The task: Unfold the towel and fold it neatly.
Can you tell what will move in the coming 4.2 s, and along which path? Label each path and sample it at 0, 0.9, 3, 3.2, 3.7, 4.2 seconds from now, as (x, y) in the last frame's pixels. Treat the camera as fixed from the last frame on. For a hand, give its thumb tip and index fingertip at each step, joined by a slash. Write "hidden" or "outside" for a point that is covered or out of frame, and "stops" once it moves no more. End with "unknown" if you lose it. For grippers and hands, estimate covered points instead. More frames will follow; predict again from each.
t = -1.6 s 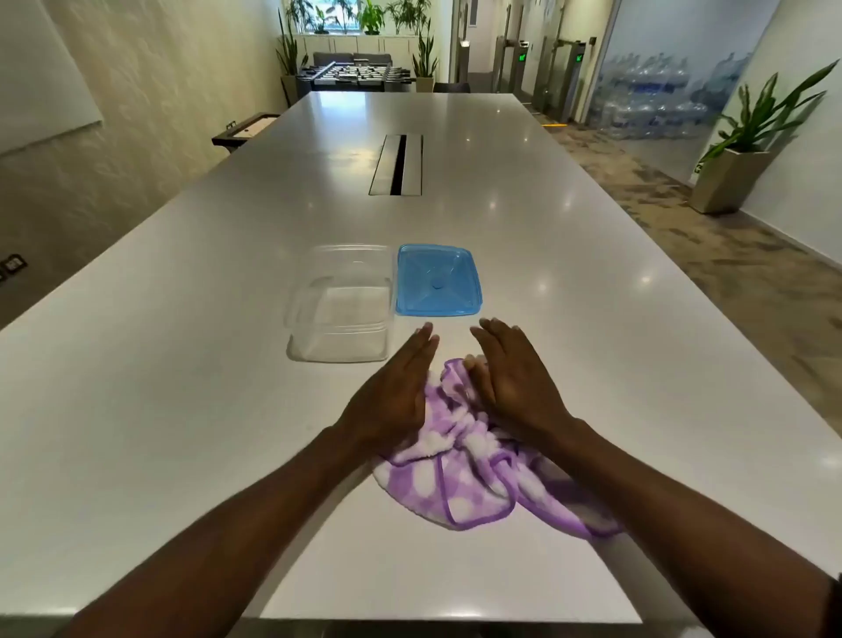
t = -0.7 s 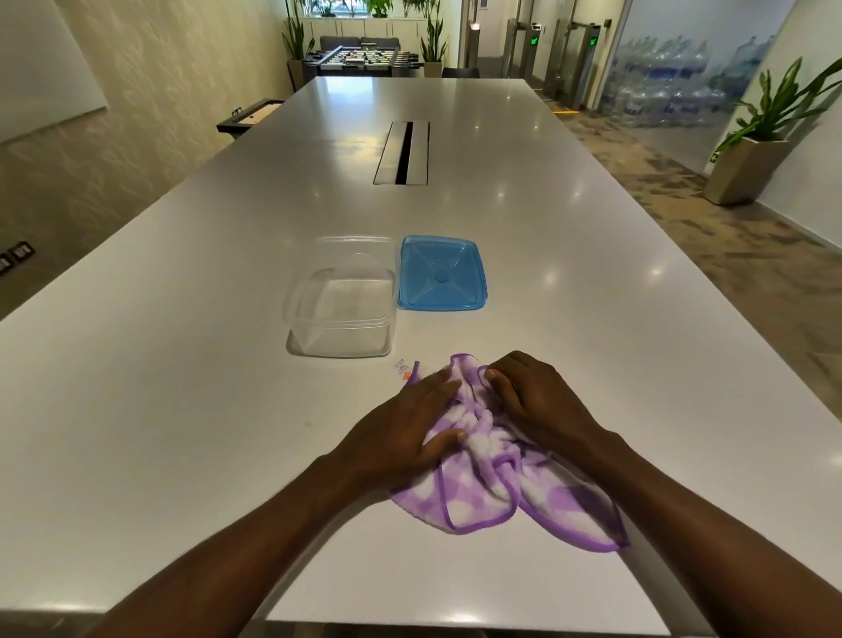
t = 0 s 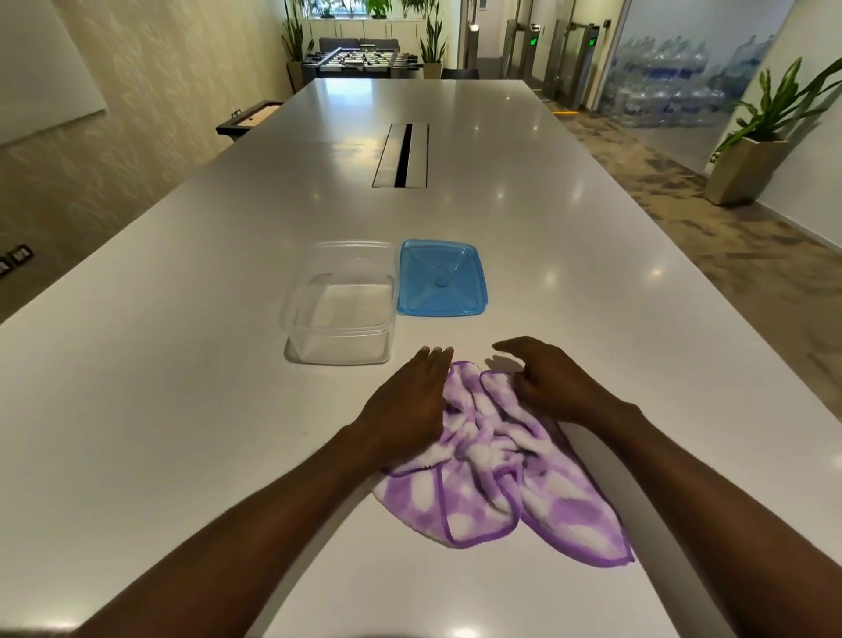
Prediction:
purple and white patterned towel: (489, 463) (484, 392) (474, 446) (475, 476) (464, 451) (460, 448)
left hand: (444, 399)/(448, 347) (362, 303)/(377, 293) (301, 500)/(304, 482) (322, 506)/(314, 515) (306, 411)/(304, 386) (455, 449)/(447, 410)
right hand: (515, 375)/(496, 349) (622, 305)/(611, 303) (685, 439)/(672, 442) (673, 455)/(648, 458) (588, 378)/(578, 352) (462, 454)/(458, 404)

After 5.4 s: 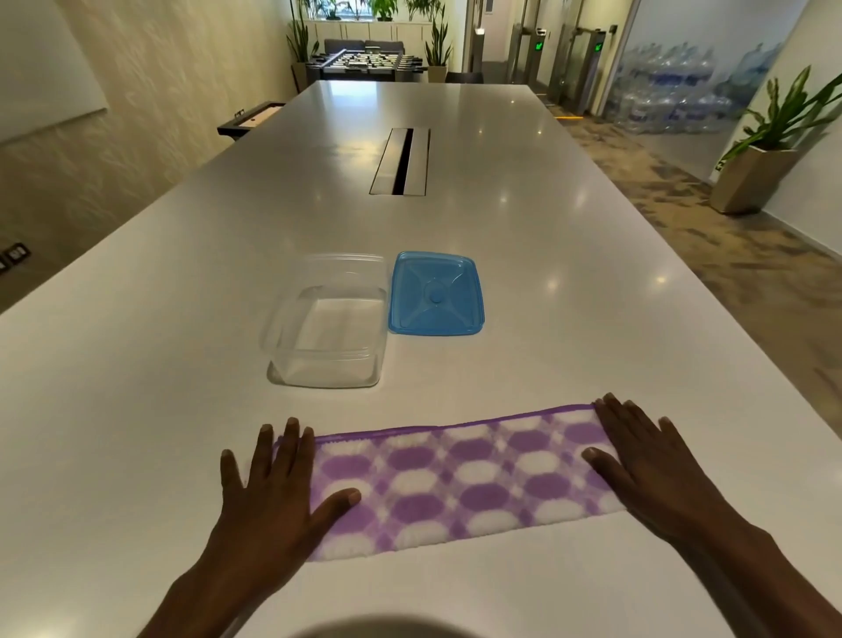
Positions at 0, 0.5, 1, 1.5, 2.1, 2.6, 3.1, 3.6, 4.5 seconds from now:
purple and white patterned towel: (450, 484) (447, 484) (438, 480) (393, 475) (333, 491) (359, 481) (371, 485) (368, 484) (331, 460)
left hand: (348, 489)/(305, 420) (395, 487)/(370, 419) (349, 458)/(345, 408) (270, 422)/(297, 401) (325, 424)/(323, 364) (373, 491)/(359, 411) (348, 488)/(317, 415) (356, 471)/(332, 402) (340, 463)/(336, 435)
right hand: (592, 450)/(603, 399) (615, 468)/(649, 483) (572, 404)/(584, 381) (287, 472)/(293, 439) (334, 455)/(351, 402) (355, 488)/(365, 422) (422, 472)/(444, 412) (444, 480)/(471, 477) (294, 508)/(307, 425)

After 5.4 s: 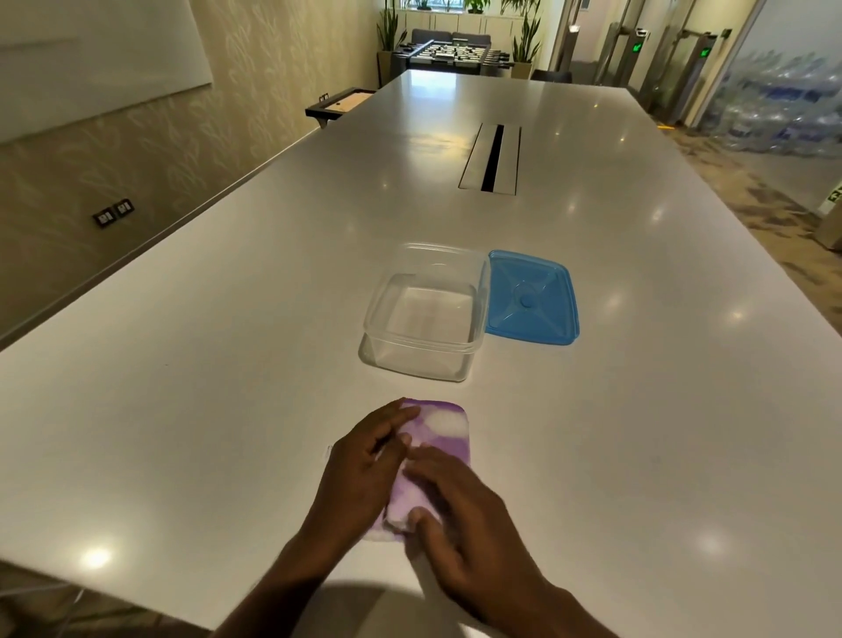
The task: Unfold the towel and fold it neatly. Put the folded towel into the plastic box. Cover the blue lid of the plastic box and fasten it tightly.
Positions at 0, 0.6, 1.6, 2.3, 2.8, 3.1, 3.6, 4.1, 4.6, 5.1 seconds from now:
purple and white patterned towel: (414, 467) (416, 473) (424, 472) (436, 401) (439, 272) (443, 281) (435, 311) (436, 332) (424, 310) (424, 310)
left hand: (406, 434)/(416, 408) (412, 441)/(407, 405) (418, 482)/(400, 410) (439, 404)/(403, 362) (423, 265)/(400, 229) (425, 277)/(409, 240) (432, 308)/(425, 304) (432, 316)/(429, 308) (468, 283)/(459, 225) (541, 356)/(528, 311)
right hand: (409, 502)/(404, 456) (386, 527)/(422, 422) (472, 459)/(472, 437) (452, 409)/(458, 383) (465, 276)/(464, 272) (458, 297)/(473, 272) (437, 298)/(447, 293) (436, 303)/(442, 297) (559, 297)/(560, 298) (562, 341)/(558, 330)

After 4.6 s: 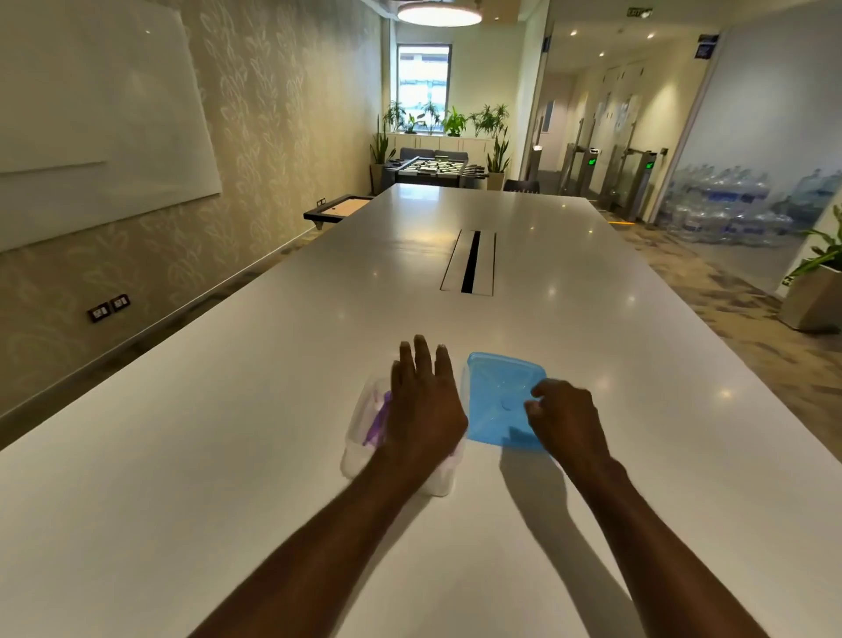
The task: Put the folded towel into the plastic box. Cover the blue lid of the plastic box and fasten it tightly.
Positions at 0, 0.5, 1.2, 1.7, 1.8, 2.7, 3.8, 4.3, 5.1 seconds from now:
blue plastic lid: (505, 400) (505, 400) (535, 439) (547, 460) (544, 458) (496, 384) (414, 397) stops
left hand: (448, 395)/(437, 340) (525, 465)/(508, 418) (552, 503)/(524, 470) (537, 519)/(533, 511) (531, 514)/(532, 508) (469, 422)/(450, 405) (351, 423)/(359, 445) (352, 418)/(372, 423) (368, 363)/(347, 413)
right hand: (536, 406)/(537, 406) (545, 449)/(540, 436) (563, 491)/(566, 488) (569, 514)/(572, 511) (578, 508)/(580, 491) (537, 446)/(531, 428) (462, 420)/(451, 419) (462, 415)/(446, 416) (467, 395)/(482, 400)

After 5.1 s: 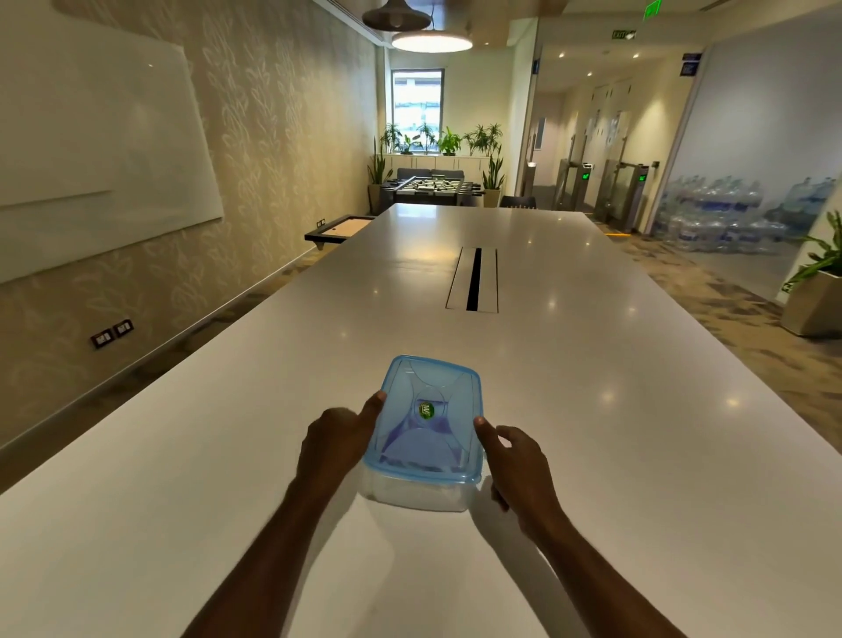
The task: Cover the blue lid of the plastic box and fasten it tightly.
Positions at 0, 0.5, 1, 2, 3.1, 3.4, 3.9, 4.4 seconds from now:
left hand: (382, 389)/(361, 440) (408, 354)/(393, 375) (406, 361)/(391, 381) (405, 360)/(393, 383) (382, 395)/(365, 429) (383, 414)/(375, 448) stops
right hand: (483, 418)/(496, 422) (476, 373)/(467, 403) (475, 379)/(465, 402) (471, 369)/(473, 390) (494, 382)/(495, 421) (470, 436)/(465, 465) (479, 444)/(458, 466) (481, 446)/(464, 447)

